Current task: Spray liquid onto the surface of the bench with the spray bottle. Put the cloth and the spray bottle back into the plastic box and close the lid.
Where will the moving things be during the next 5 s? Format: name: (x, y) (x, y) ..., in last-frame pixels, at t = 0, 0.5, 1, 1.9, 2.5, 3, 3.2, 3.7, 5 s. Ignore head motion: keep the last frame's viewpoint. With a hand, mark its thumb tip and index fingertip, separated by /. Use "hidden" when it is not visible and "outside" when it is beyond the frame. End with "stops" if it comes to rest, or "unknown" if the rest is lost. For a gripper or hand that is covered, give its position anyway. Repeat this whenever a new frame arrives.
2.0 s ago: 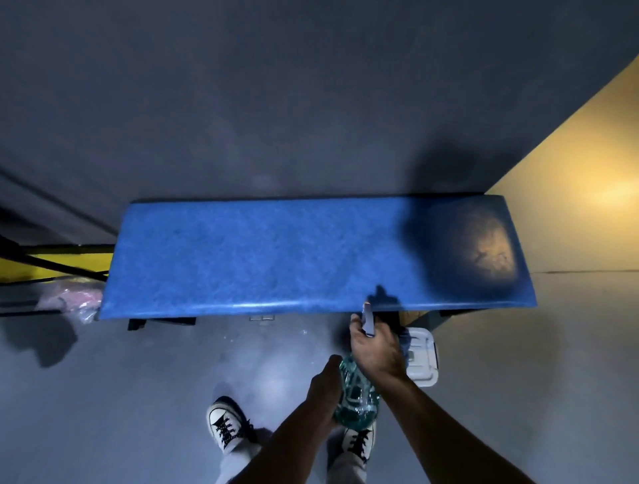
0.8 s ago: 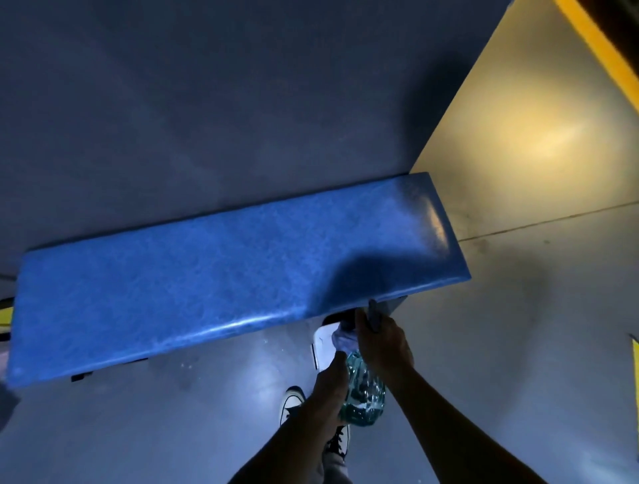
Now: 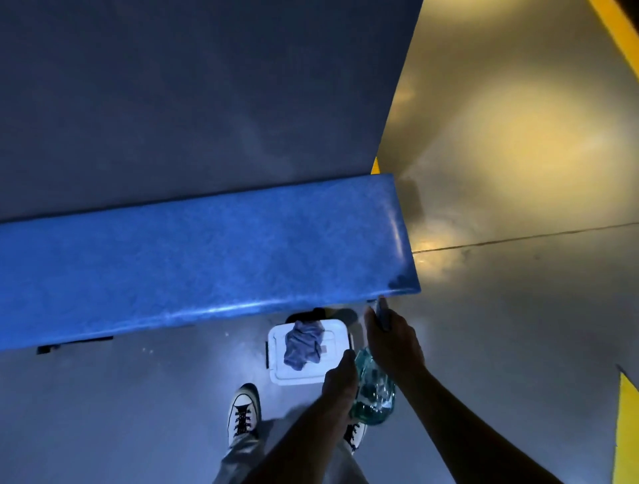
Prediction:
green spray bottle: (373, 384) (413, 383) (413, 369) (377, 359) (381, 364) stops
blue cloth: (304, 344) (304, 344) (304, 344) (304, 344) (310, 342) (309, 421) (312, 411) (310, 416) (310, 416)
white plastic box lid: (312, 353) (312, 353) (312, 353) (312, 353) (312, 353) (312, 353) (312, 353) (312, 350) (382, 424)
left hand: (353, 348)/(364, 367) (387, 347)/(404, 368) (393, 355)/(397, 358) (329, 376)/(330, 383) (303, 345)/(308, 333) (306, 415)/(302, 407) (309, 413)/(301, 401) (274, 356)/(269, 351) (346, 429)/(348, 430)
right hand: (369, 307)/(370, 319) (408, 305)/(408, 331) (421, 359)/(426, 361) (378, 359)/(384, 364) (344, 347)/(349, 343) (338, 354)/(342, 352) (342, 359)/(341, 358) (342, 356)/(346, 350) (411, 431)/(418, 421)

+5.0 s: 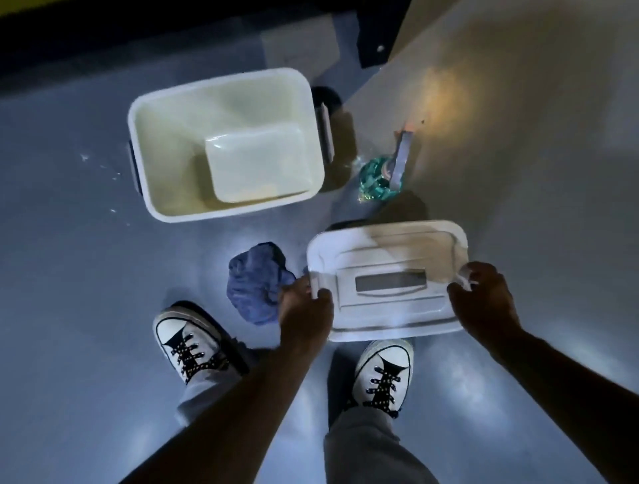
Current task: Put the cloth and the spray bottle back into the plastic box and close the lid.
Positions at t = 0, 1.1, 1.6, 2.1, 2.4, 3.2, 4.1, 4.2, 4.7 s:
green spray bottle: (382, 177) (384, 179) (370, 183) (294, 137) (263, 135) (242, 156) (253, 154) stops
blue cloth: (260, 283) (274, 279) (242, 277) (228, 161) (242, 171) (240, 181) stops
white plastic box lid: (390, 281) (396, 267) (396, 267) (396, 267) (396, 267) (396, 267) (395, 266) (396, 266) (353, 255)
left hand: (320, 294)/(324, 296) (266, 283)/(263, 253) (221, 285)/(221, 240) (201, 155)/(199, 149) (223, 158)/(215, 142) (176, 261)/(163, 250) (341, 271)/(330, 259) (341, 270)/(331, 258) (253, 257)/(239, 251)
right hand: (450, 287)/(461, 271) (368, 199)/(396, 156) (354, 217)/(387, 171) (285, 180)/(303, 103) (268, 175)/(268, 104) (263, 176)/(245, 126) (442, 269)/(457, 268) (439, 268)/(454, 270) (428, 242)/(444, 244)

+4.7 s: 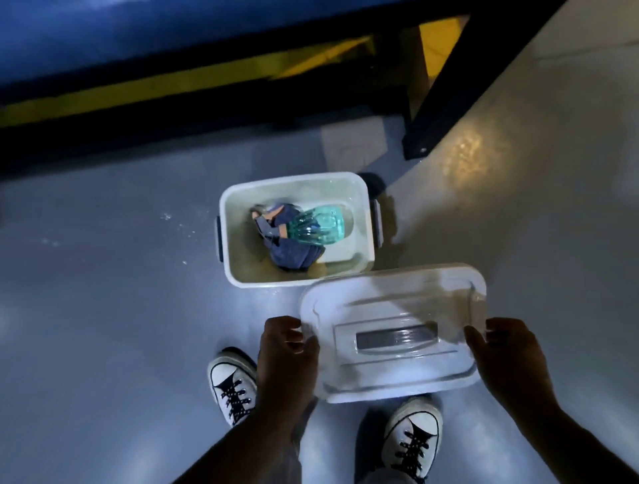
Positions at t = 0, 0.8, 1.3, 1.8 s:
white plastic box lid: (396, 335) (296, 221) (296, 229) (296, 230)
left hand: (311, 329)/(301, 325) (230, 219)/(225, 213) (232, 231)/(225, 219) (224, 223)/(219, 235)
right hand: (463, 327)/(477, 329) (358, 221)/(375, 219) (356, 232)/(373, 225) (359, 233)/(375, 229)

